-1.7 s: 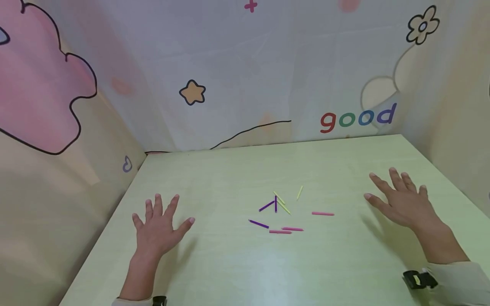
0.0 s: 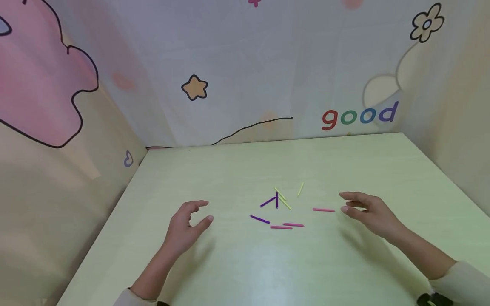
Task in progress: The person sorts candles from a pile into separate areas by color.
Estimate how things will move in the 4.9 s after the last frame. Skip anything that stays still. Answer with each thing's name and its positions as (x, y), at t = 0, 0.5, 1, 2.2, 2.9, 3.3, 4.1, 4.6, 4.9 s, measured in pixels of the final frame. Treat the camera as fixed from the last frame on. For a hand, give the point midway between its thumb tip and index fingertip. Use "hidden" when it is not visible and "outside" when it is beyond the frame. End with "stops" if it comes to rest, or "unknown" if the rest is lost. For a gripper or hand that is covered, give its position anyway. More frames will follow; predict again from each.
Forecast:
pink candle: (324, 210) (324, 210) (324, 210) (323, 210) (321, 213) (321, 215) (309, 205) (302, 189) (298, 185)
left hand: (215, 207) (233, 208) (245, 208) (258, 211) (259, 221) stops
right hand: (337, 199) (329, 196) (323, 198) (322, 207) (321, 213) (322, 213) (312, 201) (305, 187) (301, 183)

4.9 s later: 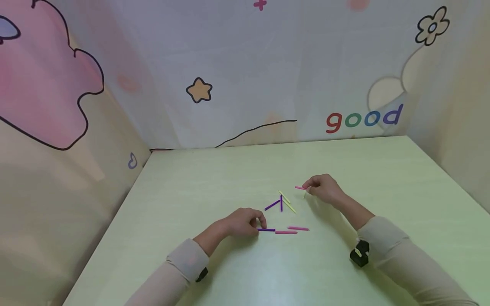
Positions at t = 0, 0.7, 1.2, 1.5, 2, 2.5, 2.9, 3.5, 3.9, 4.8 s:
pink candle: (302, 188) (290, 177) (293, 171) (295, 169) (296, 172) stops
right hand: (305, 186) (294, 176) (297, 171) (299, 169) (299, 171) (300, 170) (301, 172) (296, 180) (293, 189) (290, 203)

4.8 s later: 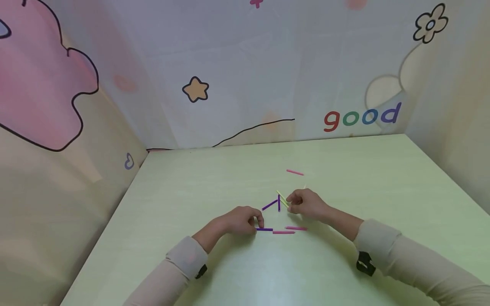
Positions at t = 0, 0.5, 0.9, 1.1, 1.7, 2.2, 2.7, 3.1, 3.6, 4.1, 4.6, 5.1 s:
purple candle: (263, 229) (264, 230) (264, 230) (264, 229) (265, 226) (252, 220) (238, 217) (226, 211) (208, 205) (201, 206) stops
left hand: (259, 224) (258, 224) (258, 224) (259, 224) (259, 221) (248, 216) (235, 214) (224, 208) (207, 204) (202, 204) (203, 207) (217, 202)

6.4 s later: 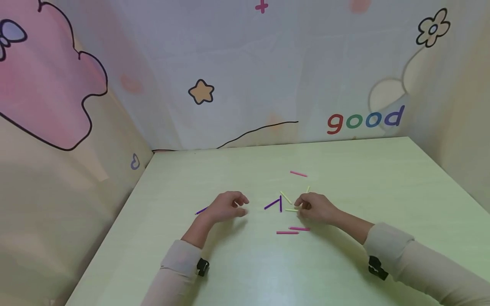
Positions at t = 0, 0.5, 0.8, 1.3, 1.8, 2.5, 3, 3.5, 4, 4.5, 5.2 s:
yellow candle: (293, 210) (293, 210) (294, 210) (295, 211) (295, 213) (296, 211) (313, 207) (330, 205) (346, 203) (353, 204) (354, 206)
left hand: (250, 204) (262, 203) (267, 203) (270, 204) stops
right hand: (297, 205) (298, 206) (298, 207) (298, 208) (299, 209) (300, 207) (317, 205) (332, 202) (347, 201) (353, 202) (354, 203)

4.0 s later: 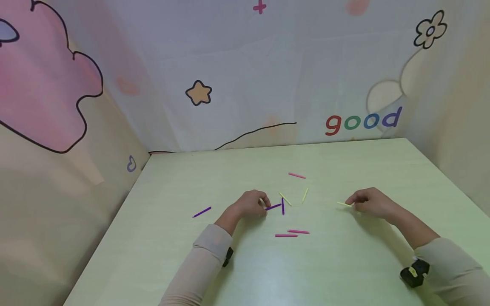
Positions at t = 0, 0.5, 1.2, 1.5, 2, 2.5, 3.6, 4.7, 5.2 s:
yellow candle: (345, 205) (352, 206) (353, 208) stops
purple candle: (273, 207) (273, 207) (274, 207) (273, 207) (274, 207) (273, 209) (273, 214) stops
right hand: (345, 202) (352, 204) (352, 205) (353, 204) (350, 199) (337, 205) (310, 218) (300, 224) (301, 227)

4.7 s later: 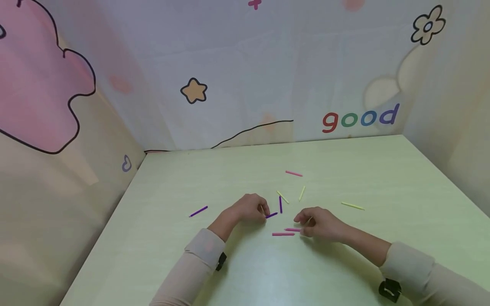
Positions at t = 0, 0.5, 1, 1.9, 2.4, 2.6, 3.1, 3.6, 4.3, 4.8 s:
purple candle: (270, 216) (270, 216) (267, 220) (240, 213) (220, 213) (212, 213) (198, 215) (193, 218) (190, 220) (191, 221)
left hand: (267, 213) (266, 213) (264, 216) (238, 212) (219, 212) (212, 212) (199, 213) (194, 215) stops

